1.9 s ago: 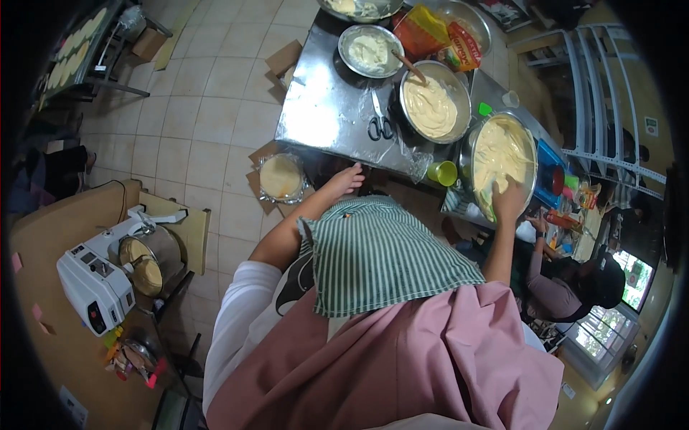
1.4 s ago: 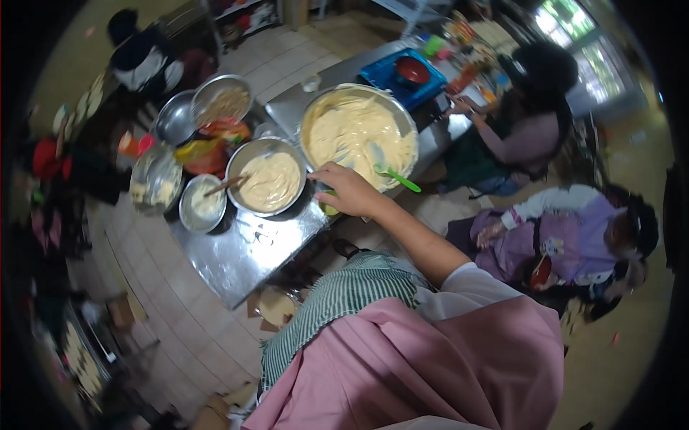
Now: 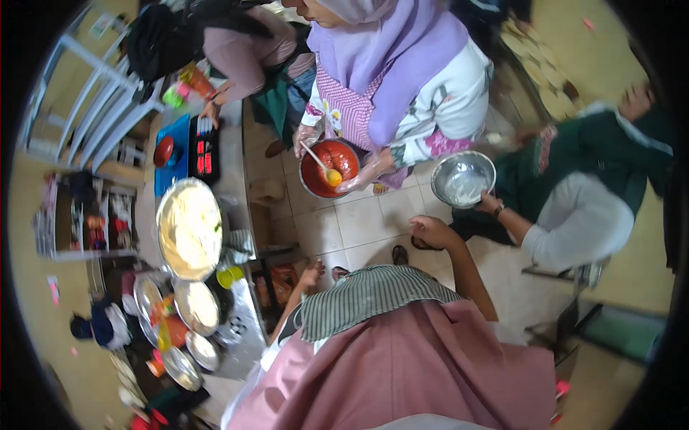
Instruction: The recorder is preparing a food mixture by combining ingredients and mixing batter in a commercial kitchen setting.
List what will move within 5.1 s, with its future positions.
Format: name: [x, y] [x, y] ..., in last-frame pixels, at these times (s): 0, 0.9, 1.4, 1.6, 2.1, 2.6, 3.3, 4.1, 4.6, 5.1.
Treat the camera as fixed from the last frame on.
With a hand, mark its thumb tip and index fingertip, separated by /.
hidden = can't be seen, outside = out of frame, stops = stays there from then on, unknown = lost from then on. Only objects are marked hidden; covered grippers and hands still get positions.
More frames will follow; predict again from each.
white and orange ingredient pouch: hidden hidden hidden hidden [217, 33] [213, 51] outside [352, 3] [465, 214] [413, 345]
left hand: [320, 262]/[325, 266] [328, 258]/[333, 263] [313, 209]/[317, 215] [303, 191]/[308, 198] [311, 138]/[316, 148] [322, 110]/[327, 122] [391, 117]/[398, 128] [385, 158]/[379, 168] [465, 229]/[448, 232] [416, 345]/[403, 341]
right hand: [413, 235]/[411, 225] [399, 82]/[399, 79] [337, 0]/outside outside [235, 15]/[238, 9] [209, 50]/[207, 40] outside outside [467, 200]/[478, 231] [422, 343]/[401, 366]

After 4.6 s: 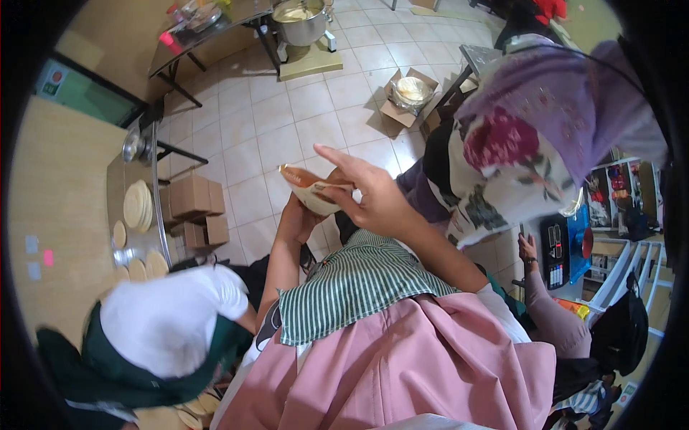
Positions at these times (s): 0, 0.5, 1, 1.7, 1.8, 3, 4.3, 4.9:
white and orange ingredient pouch: [315, 190] [353, 54] [452, 32] [531, 86] [532, 89] [542, 84] [544, 104] [544, 105]
left hand: [303, 181]/[323, 179] [343, 59]/[356, 65] [433, 27]/[438, 47] [497, 117]/[505, 117] [498, 118]/[506, 118] [521, 101]/[517, 120] [546, 115]/[541, 124] [547, 112]/[544, 120]
right hand: [332, 194]/[322, 147] [355, 47]/[369, 30] [442, 29]/[453, 38] [528, 114]/[528, 131] [529, 117]/[530, 135] [551, 108]/[539, 117] [552, 116]/[549, 125] [552, 121]/[551, 131]

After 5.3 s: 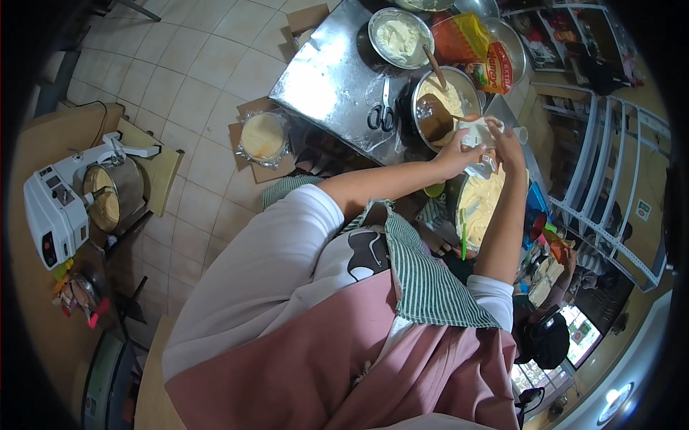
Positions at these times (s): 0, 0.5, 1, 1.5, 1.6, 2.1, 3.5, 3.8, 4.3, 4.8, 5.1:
left hand: [484, 146]/[467, 132] [490, 150]/[470, 129] [467, 150]/[462, 125] [478, 143]/[475, 134] [481, 141]/[478, 137] [478, 156]/[479, 151] [469, 142]/[469, 154] [463, 139]/[469, 152] [471, 154]/[473, 160] [463, 139]/[467, 147] [461, 132]/[465, 142]
right hand: [491, 123]/[499, 128] [489, 155]/[500, 125] [499, 151]/[509, 122] [508, 150]/[516, 124] [507, 153]/[517, 127] [498, 153]/[506, 146] [480, 157]/[472, 164] [477, 158]/[469, 166] [465, 163]/[458, 170] stops

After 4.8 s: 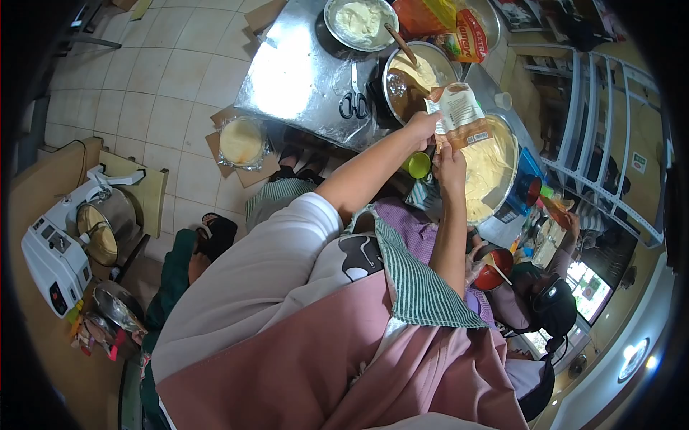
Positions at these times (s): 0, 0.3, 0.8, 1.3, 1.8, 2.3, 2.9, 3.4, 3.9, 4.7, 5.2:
white and orange ingredient pouch: [458, 115] [455, 109] [458, 118] [452, 116] [447, 117] [437, 109] [433, 111] [426, 121] [429, 118] [427, 130] [431, 142]
left hand: [441, 113]/[446, 120] [439, 106]/[444, 115] [443, 126]/[447, 132] [443, 128]/[440, 136] [433, 121]/[432, 135] [415, 108]/[422, 125] [434, 135]/[438, 149] [427, 142]/[428, 157] [427, 147]/[426, 158] [429, 129]/[421, 127] [431, 131]/[418, 135]
right hand: [446, 141]/[437, 148] [446, 142]/[439, 149] [446, 146]/[437, 155] [444, 142]/[440, 157] [443, 132]/[433, 133] [456, 134]/[442, 135] [437, 122]/[429, 125] [445, 112]/[439, 114] [428, 127]/[427, 119] [438, 127]/[438, 121] [450, 138]/[448, 132]

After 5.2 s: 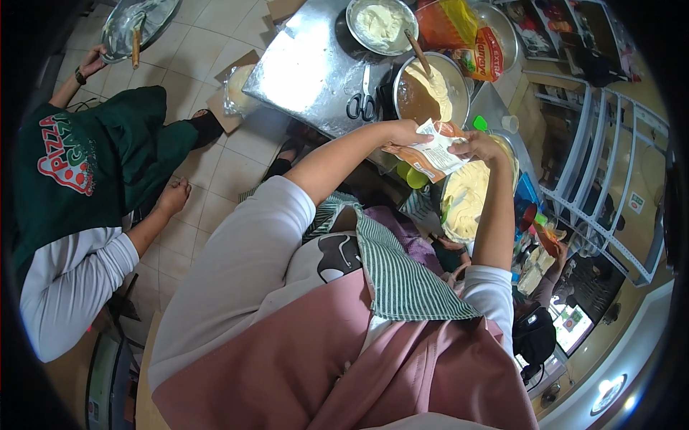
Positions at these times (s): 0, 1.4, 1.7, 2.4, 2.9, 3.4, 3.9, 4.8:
white and orange ingredient pouch: [432, 148] [433, 146] [434, 150] [430, 146] [448, 121] [441, 120] [440, 127] [402, 120]
left hand: [432, 137]/[419, 141] [437, 117]/[422, 126] [439, 119]/[425, 130] [430, 134]/[420, 128] [426, 121]/[422, 135] [422, 113]/[414, 122] [404, 124]/[411, 147] [386, 140]/[379, 150]
right hand: [451, 147]/[449, 141] [440, 115]/[449, 127] [439, 118]/[445, 127] [451, 141]/[448, 137] [456, 148]/[437, 132] [438, 141]/[431, 139] [419, 133]/[408, 125] [429, 118]/[423, 113]

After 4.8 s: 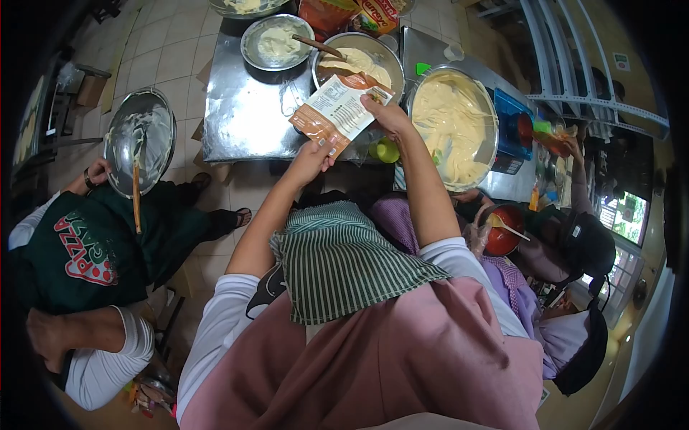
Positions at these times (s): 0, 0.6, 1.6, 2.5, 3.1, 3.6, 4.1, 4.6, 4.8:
white and orange ingredient pouch: [340, 112] [343, 131] [364, 116] [351, 118] [210, 351] [154, 359] stops
left hand: [333, 137]/[336, 148] [348, 129]/[336, 126] [356, 91]/[354, 96] [336, 121]/[334, 114] [213, 355]/[213, 356] [159, 363]/[159, 362] [151, 392]/[154, 400] [150, 397]/[147, 397] [146, 409]/[144, 407]
right hand: [363, 95]/[359, 94] [367, 118]/[367, 113] [372, 93]/[384, 102] [380, 102]/[369, 92] [293, 176]/[292, 172] [284, 230]/[290, 224] [208, 280]/[210, 273] [225, 325]/[225, 320] [226, 336]/[233, 331]

